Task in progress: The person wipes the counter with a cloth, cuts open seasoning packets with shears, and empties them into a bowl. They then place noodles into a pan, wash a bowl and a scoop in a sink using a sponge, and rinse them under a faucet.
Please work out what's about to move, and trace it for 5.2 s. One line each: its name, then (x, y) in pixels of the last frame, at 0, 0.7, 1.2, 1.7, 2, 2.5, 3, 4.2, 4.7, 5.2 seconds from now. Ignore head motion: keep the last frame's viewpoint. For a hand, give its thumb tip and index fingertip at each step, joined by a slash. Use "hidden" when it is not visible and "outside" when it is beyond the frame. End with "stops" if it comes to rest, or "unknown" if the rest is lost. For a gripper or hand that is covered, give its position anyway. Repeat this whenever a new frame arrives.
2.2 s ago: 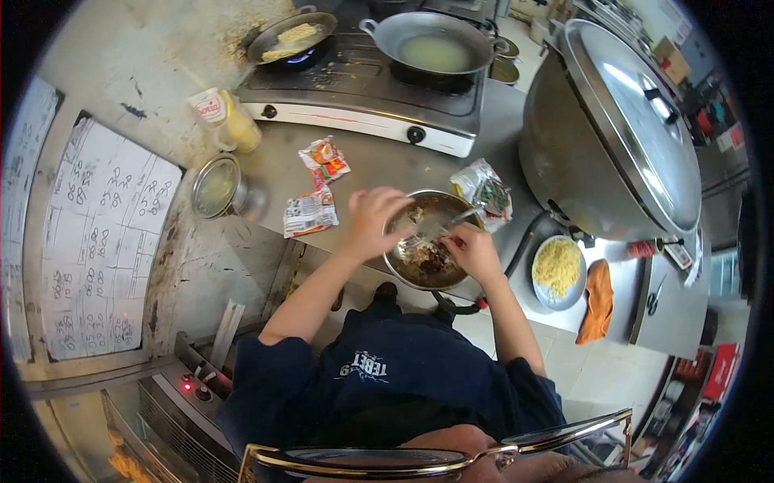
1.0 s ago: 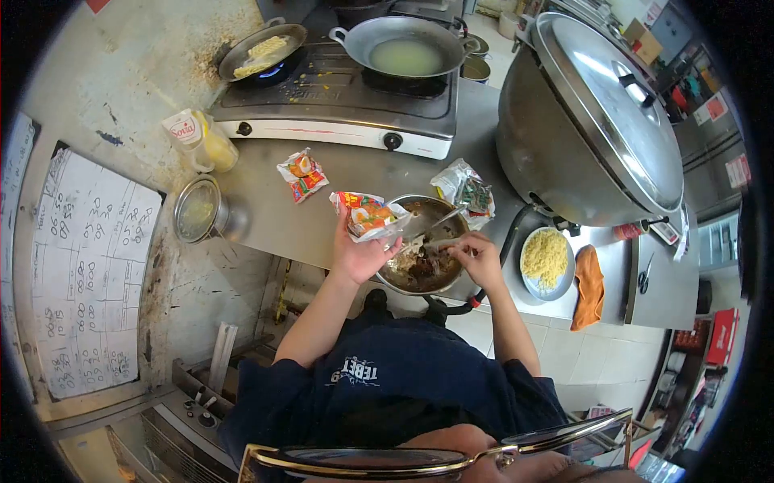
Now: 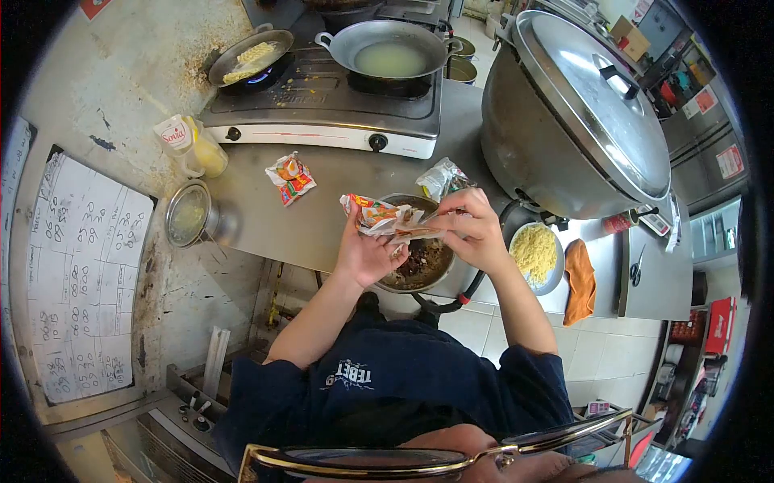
orange and white noodle wrapper: (380, 217) (384, 224) (382, 217) (372, 223) (391, 254) (415, 236) (446, 208) (395, 213) (317, 223) (209, 241)
orange and white noodle wrapper: (290, 179) (290, 179) (290, 179) (290, 179) (290, 179) (294, 181) (425, 217) hidden hidden hidden
orange cloth: (579, 280) (579, 280) (579, 280) (579, 280) (579, 280) (579, 280) (579, 280) (579, 261) (555, 333) (367, 161)
left hand: (350, 200)/(393, 209) (369, 208)/(404, 220) (365, 210)/(402, 221) (358, 213)/(386, 217) (373, 239)/(407, 257) (284, 175)/(264, 180) (421, 222)/(424, 197) (380, 207)/(369, 191) (306, 222)/(295, 209) (203, 246)/(195, 235)
right hand: (440, 231)/(435, 220) (423, 237)/(418, 223) (412, 240)/(408, 229) (416, 235)/(406, 208) (418, 246)/(406, 229) (430, 238)/(425, 229) (448, 230)/(451, 225) (571, 255)/(572, 248) (563, 319)/(567, 314) (385, 168)/(373, 164)

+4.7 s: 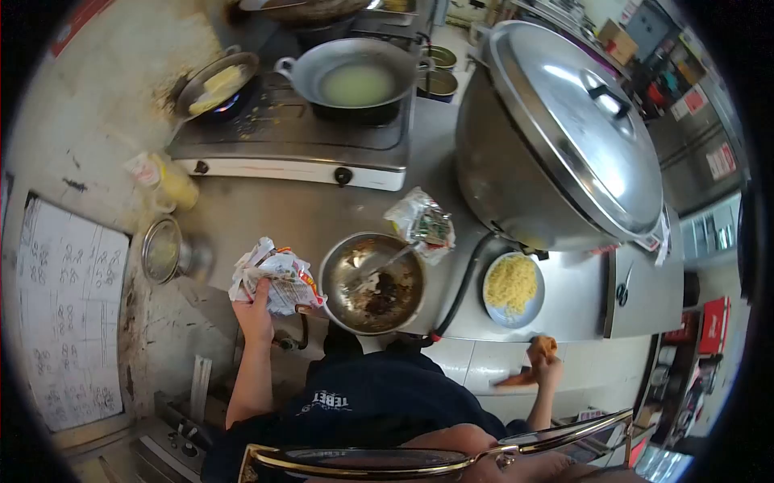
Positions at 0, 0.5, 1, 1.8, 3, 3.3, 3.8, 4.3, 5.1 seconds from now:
orange and white noodle wrapper: (273, 278) (179, 293) (151, 327) (150, 308) (148, 415) (122, 368) (109, 298) (114, 278) (119, 278)
orange cloth: (536, 362) (341, 199) (280, 224) (276, 275) (589, 304) stops
wire mesh strainer: (161, 250) (161, 250) (161, 250) (161, 250) (161, 250) (159, 253) (127, 107) (170, 85) (169, 77)
left hand: (263, 276)/(253, 261) (170, 297)/(163, 285) (147, 334)/(135, 325) (145, 315)/(135, 303) (146, 430)/(138, 423) (119, 378)/(114, 373) (103, 307)/(98, 304) (109, 286)/(103, 281) (112, 284)/(110, 283)
right hand: (543, 349)/(548, 343) (347, 208)/(336, 203) (263, 249)/(264, 239) (262, 291)/(263, 284) (273, 303)/(266, 283) (184, 271)/(188, 276) (165, 125)/(162, 120) (204, 76)/(205, 73) (215, 54)/(214, 59)

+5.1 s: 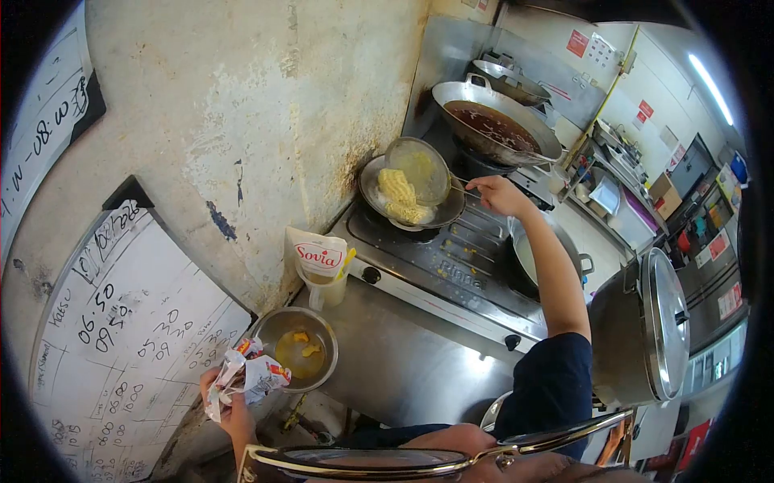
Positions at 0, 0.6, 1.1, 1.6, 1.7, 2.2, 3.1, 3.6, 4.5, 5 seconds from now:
orange and white noodle wrapper: (246, 377) (246, 377) (248, 385) (217, 417) (212, 424) (218, 420) (600, 473) (640, 479) hidden hidden
wire mesh strainer: (417, 170) (425, 186) (418, 175) (392, 221) (327, 312) (314, 375) outside hidden hidden hidden
left hand: (236, 384)/(221, 373) (236, 388)/(224, 378) (237, 396)/(223, 383) (212, 427)/(192, 414) (204, 433)/(185, 422) (205, 434)/(191, 425) (599, 474)/(602, 468) (637, 480)/(643, 475) unknown
right hand: (479, 186)/(468, 185) (473, 205)/(463, 199) (467, 206)/(459, 194) (472, 273)/(457, 267) (439, 337)/(425, 332) (351, 386)/(341, 380) outside outside outside unknown

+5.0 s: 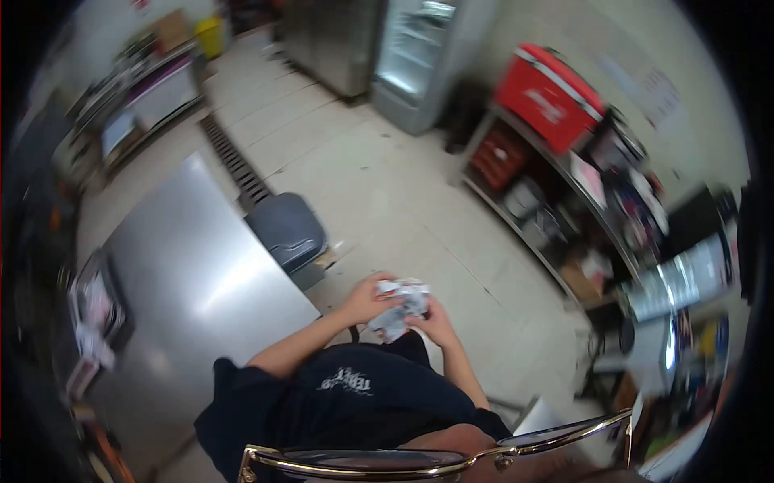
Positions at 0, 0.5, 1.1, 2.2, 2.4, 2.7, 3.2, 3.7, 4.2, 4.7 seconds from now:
orange and white noodle wrapper: (400, 307) (361, 204) (341, 177) hidden hidden hidden hidden hidden hidden hidden
steel bowl with rice residue: (632, 230) (632, 230) (632, 230) (632, 230) (632, 230) (632, 230) (632, 230) (632, 230) (623, 216) (566, 177)
pink rice scoop: hidden hidden hidden hidden (631, 227) (631, 227) (631, 227) (631, 227) (627, 215) (572, 177)
left hand: (399, 299)/(392, 280) (343, 210)/(329, 204) (261, 258)/(247, 257) (347, 250)/(345, 245) (375, 222)/(373, 220) (432, 208)/(429, 206) (548, 185)/(550, 184) (608, 195)/(610, 197) (620, 201)/(614, 199) (574, 181)/(558, 177)
right hand: (403, 319)/(403, 296) (367, 202)/(358, 196) (345, 171)/(342, 168) (417, 226)/(417, 228) (454, 236)/(454, 240) (512, 250)/(508, 254) (563, 253)/(561, 254) (640, 246)/(640, 251) (634, 231)/(634, 229) (577, 180)/(571, 168)

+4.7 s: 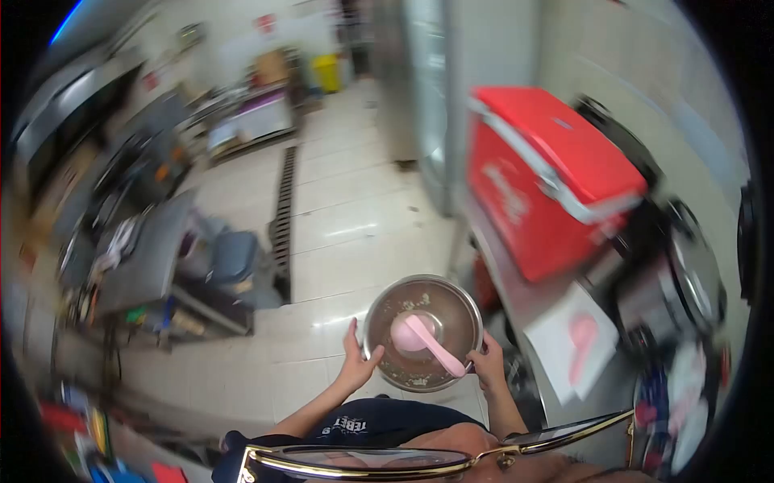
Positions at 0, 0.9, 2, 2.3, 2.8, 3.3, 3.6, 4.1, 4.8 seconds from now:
steel bowl with rice residue: (422, 333) (276, 116) (281, 62) (289, 62) (309, 51) (314, 47) (309, 49) (287, 51) (278, 76)
pink rice scoop: (422, 339) (278, 119) (282, 63) (290, 62) (308, 51) (312, 47) (307, 48) (286, 51) (278, 74)
left hand: (380, 343)/(358, 322) (327, 126)/(332, 132) (304, 49)/(307, 49) (309, 44)/(311, 43) (311, 36)/(314, 36) (280, 29)/(279, 28) (300, 39)/(301, 39) (284, 33)/(286, 33) (269, 36)/(271, 36)
right hand: (470, 350)/(472, 324) (296, 118)/(295, 114) (288, 66)/(288, 64) (299, 63)/(302, 63) (318, 51)/(318, 50) (321, 48)/(322, 47) (316, 49)/(316, 48) (293, 51)/(293, 52) (284, 74)/(285, 74)

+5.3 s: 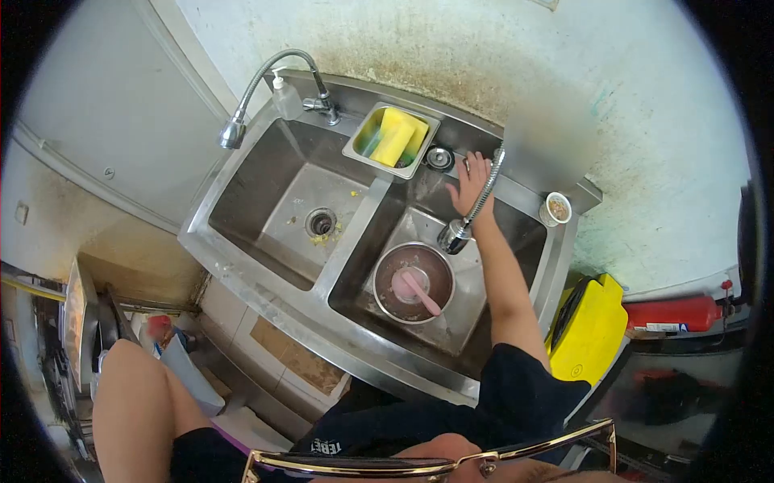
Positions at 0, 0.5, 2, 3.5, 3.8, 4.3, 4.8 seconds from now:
steel bowl with rice residue: (414, 283) (414, 283) (432, 248) (405, 281) (404, 278) (398, 270) (417, 269)
yellow and green sponge: (393, 141) (393, 141) (393, 141) (381, 150) (381, 143) (395, 234) (387, 264)
flexible chrome faucet: (480, 199) (493, 179) stops
right hand: (453, 183)/(462, 157) (431, 217)/(429, 207) (449, 225)/(449, 220) (382, 151)/(389, 146) (383, 145)/(390, 143) (403, 226)/(404, 221) (378, 264)/(378, 258)

